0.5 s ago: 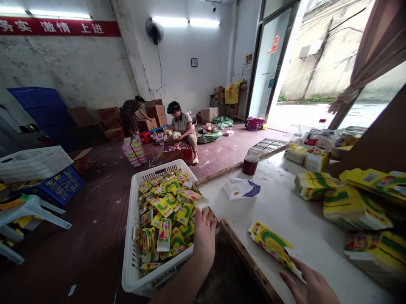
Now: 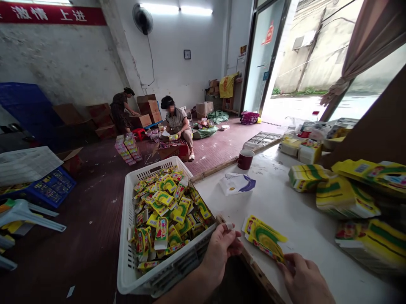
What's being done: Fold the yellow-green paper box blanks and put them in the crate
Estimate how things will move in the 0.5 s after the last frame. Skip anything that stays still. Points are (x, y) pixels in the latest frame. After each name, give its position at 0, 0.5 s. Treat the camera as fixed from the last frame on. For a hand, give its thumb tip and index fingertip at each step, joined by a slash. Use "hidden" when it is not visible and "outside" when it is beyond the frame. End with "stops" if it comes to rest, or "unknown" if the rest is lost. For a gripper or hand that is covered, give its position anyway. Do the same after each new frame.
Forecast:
left hand: (235, 229)/(233, 226) (263, 262)/(260, 260)

